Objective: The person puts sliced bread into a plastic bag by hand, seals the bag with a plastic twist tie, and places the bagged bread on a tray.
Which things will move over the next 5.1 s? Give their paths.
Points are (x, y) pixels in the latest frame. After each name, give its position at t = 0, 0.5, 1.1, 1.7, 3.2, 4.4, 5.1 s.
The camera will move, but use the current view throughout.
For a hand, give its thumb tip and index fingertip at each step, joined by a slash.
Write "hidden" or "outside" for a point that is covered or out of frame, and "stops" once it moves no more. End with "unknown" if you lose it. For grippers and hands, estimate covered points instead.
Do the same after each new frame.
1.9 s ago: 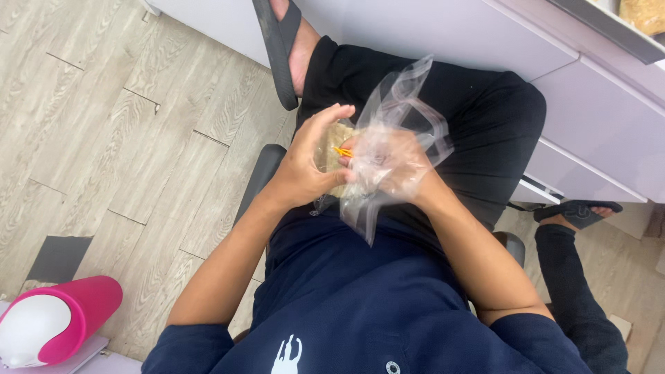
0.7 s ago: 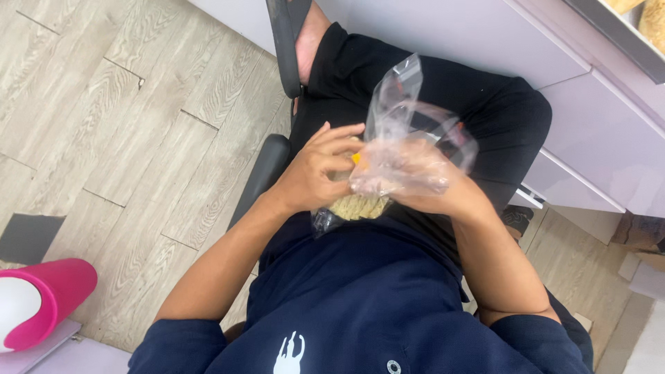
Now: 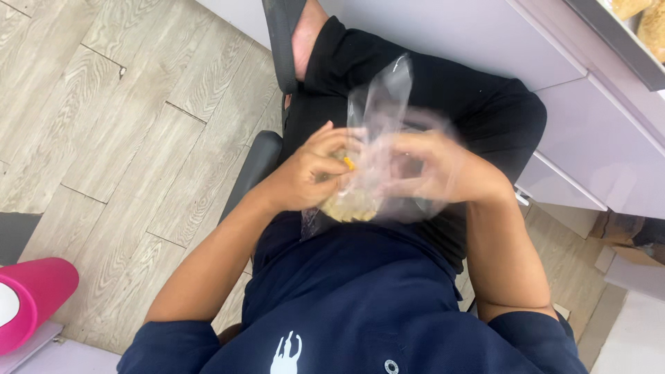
clear plastic bag of sliced bread with orange tie: (352, 189) (351, 179) (351, 152) (327, 153) (513, 58) (546, 146) (519, 149)
left hand: (358, 183)/(360, 179) (348, 171)/(344, 161) (333, 130)/(338, 107) (331, 132)/(332, 113) (425, 146)/(410, 129) (425, 167)/(438, 102) outside/(663, 113)
right hand: (377, 193)/(367, 153) (376, 160)/(377, 142) (385, 136)/(377, 108) (361, 136)/(352, 103) (614, 81)/(504, 39) (576, 125)/(521, 88) (512, 119)/(470, 97)

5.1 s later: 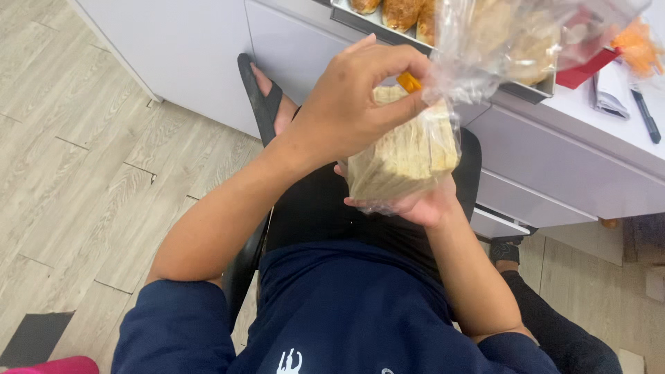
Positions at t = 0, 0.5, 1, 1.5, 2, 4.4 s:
clear plastic bag of sliced bread with orange tie: (403, 148) (412, 105) (421, 96) (380, 194) (330, 160) (431, 80)
left hand: (437, 95)/(422, 98) (468, 15)/(447, 23) unknown
right hand: (417, 138)/(380, 129) (441, 115)/(400, 104) (493, 108)/(427, 76) (399, 155)/(365, 157) (366, 192)/(365, 186) (472, 81)/(408, 68)

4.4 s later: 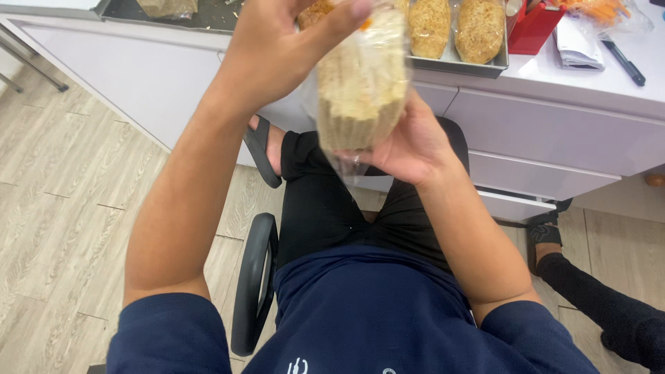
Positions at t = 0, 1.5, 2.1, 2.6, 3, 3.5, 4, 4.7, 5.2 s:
clear plastic bag of sliced bread with orange tie: (361, 83) (326, 221) (311, 219) (311, 215) (309, 224) (300, 230) (304, 219) stops
right hand: (392, 75)/(341, 78) (345, 210)/(349, 206) (342, 207)/(346, 184) (330, 209)/(336, 169) (324, 204)/(324, 178) (311, 234)/(313, 187) (333, 221)/(334, 192) (355, 211)/(348, 198) (335, 207)/(332, 196)

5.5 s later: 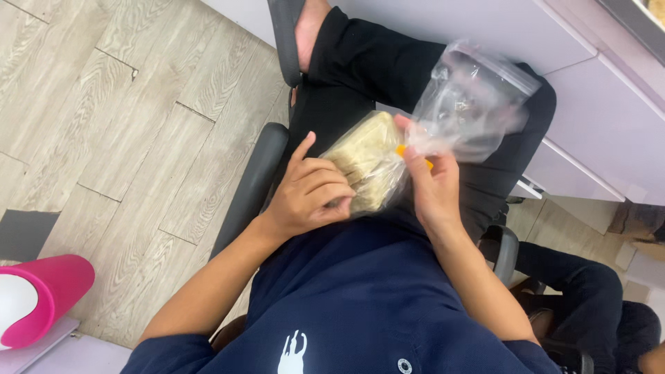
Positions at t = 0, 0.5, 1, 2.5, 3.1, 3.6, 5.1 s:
clear plastic bag of sliced bread with orange tie: (367, 162) (364, 164) (382, 170) (370, 161) (434, 101) outside outside
left hand: (352, 189)/(352, 192) (352, 148)/(356, 129) (374, 225)/(371, 145) (341, 160)/(337, 121) (319, 110)/(315, 56) (293, 101)/(295, 59) (594, 92)/(589, 81)
right hand: (401, 143)/(403, 132) (385, 168)/(400, 137) (376, 205)/(398, 118) (384, 186)/(387, 121) (460, 36)/(453, 19) outside outside

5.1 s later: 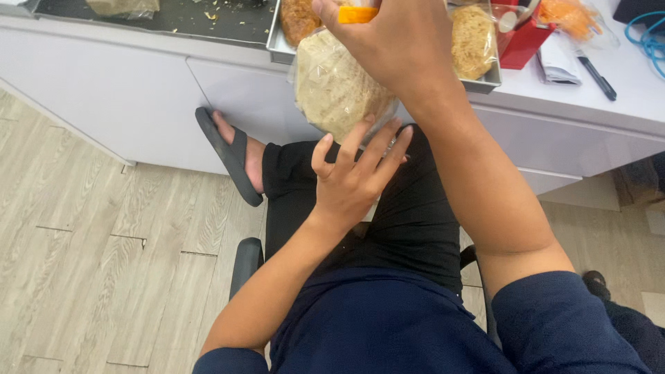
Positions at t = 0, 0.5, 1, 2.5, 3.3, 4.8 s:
clear plastic bag of sliced bread with orange tie: (341, 83) (468, 139) (435, 158) (463, 158) (457, 165) (444, 169)
left hand: (402, 149)/(398, 144) (480, 193)/(476, 196) (447, 213)/(440, 212) (464, 191)/(467, 190) (458, 213)/(446, 150) (456, 190)/(413, 136)
right hand: (323, 2)/outside (456, 86)/(490, 102) (430, 125)/(459, 132) (460, 128)/(479, 133) (456, 197)/(504, 150) (449, 209)/(471, 186)

